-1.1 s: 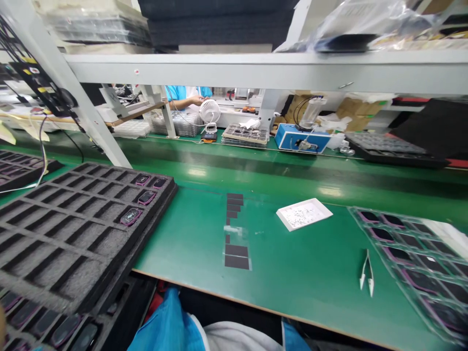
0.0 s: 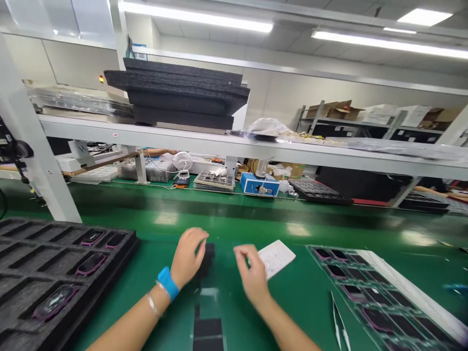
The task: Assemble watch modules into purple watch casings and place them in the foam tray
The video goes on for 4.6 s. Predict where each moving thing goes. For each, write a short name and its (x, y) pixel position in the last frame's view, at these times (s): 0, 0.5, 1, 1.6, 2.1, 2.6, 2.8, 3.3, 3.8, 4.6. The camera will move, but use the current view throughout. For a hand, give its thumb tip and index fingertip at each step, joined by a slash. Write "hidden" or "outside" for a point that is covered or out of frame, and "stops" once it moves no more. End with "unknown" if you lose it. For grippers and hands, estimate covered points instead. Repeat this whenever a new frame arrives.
left hand: (202, 245)/(210, 241) (201, 253)/(206, 250) (206, 259)/(210, 256) (210, 266)/(211, 252) (209, 266)/(211, 253) unknown
right hand: (241, 253)/(235, 255) (225, 274)/(219, 275) (224, 278)/(218, 277) (216, 299)/(212, 275) stops

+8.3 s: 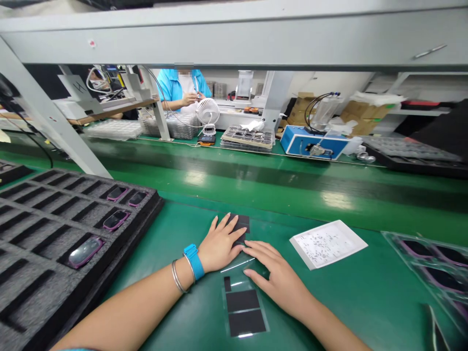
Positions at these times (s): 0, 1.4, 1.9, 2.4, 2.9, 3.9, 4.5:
clear film sheet with wide black pads: (243, 302) (246, 304) (235, 313) (236, 315) (248, 305) (256, 292) (256, 291)
right hand: (247, 269)/(240, 248) (250, 269)/(241, 249) (253, 264)/(246, 265) (243, 283)/(243, 247) (250, 268)/(242, 246) (259, 254)/(250, 243) (257, 253)/(251, 250)

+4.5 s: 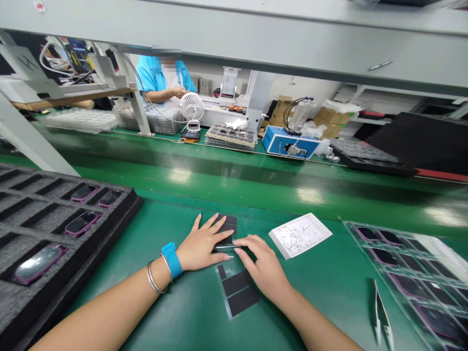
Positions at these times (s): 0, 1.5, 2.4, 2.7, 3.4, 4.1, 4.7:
clear film sheet with wide black pads: (237, 285) (226, 273) (226, 261) (227, 263) (229, 266) (232, 273) (226, 270)
left hand: (229, 258)/(234, 232) (231, 246)/(226, 247) (231, 243)/(230, 244) (231, 245)/(230, 243) (232, 245)/(227, 251) (230, 249)/(231, 249) (230, 244)/(232, 248)
right hand: (239, 248)/(233, 245) (239, 246)/(236, 245) (240, 246)/(237, 248) (239, 246)/(235, 245) (238, 246)/(233, 244) (236, 249)/(232, 254) (234, 250)/(231, 247)

